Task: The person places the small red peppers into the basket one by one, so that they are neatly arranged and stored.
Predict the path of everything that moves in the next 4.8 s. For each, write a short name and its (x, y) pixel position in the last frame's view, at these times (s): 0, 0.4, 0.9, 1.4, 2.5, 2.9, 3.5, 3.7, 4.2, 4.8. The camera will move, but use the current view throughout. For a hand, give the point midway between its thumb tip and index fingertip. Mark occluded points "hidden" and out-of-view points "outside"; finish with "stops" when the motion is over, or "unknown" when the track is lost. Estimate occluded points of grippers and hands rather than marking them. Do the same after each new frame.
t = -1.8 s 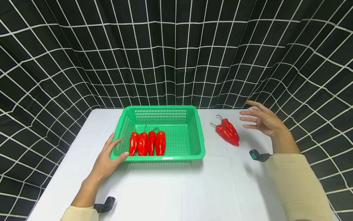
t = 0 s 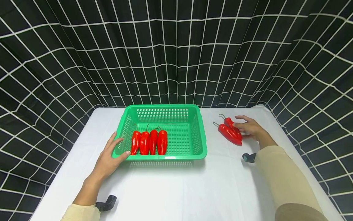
small red pepper: (233, 126) (233, 127) (234, 127) (240, 128) (244, 125) (244, 125) (238, 121) (235, 121) (226, 120) (212, 121)
right hand: (239, 121) (237, 122) (237, 124) (245, 122) (250, 118) (250, 117) (245, 114) (242, 114) (232, 112) (218, 112)

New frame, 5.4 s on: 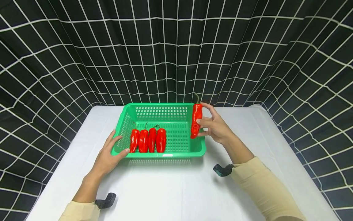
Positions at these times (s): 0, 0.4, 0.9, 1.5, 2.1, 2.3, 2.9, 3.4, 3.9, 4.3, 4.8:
small red pepper: (196, 120) (188, 121) (181, 125) (174, 132) (174, 136) (170, 139) stops
right hand: (202, 111) (193, 113) (186, 117) (177, 124) (175, 129) (176, 131) (176, 131) (179, 126) (187, 120) (194, 117) (205, 113)

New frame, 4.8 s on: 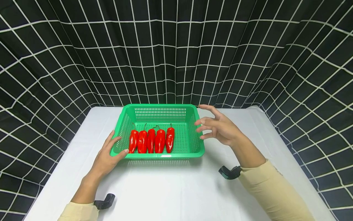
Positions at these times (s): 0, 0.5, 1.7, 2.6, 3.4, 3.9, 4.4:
right hand: (204, 114) (216, 111) (238, 108) (240, 111) (234, 121) (228, 126) (224, 129)

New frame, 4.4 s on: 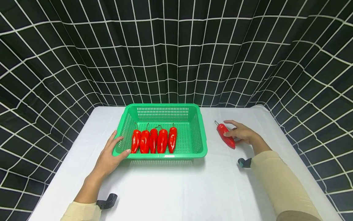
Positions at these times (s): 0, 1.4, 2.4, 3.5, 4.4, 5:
small red pepper: (226, 136) (227, 133) (215, 126) (193, 128) (185, 134) (181, 141)
right hand: (228, 129) (232, 126) (221, 116) (198, 120) (189, 126) (188, 128)

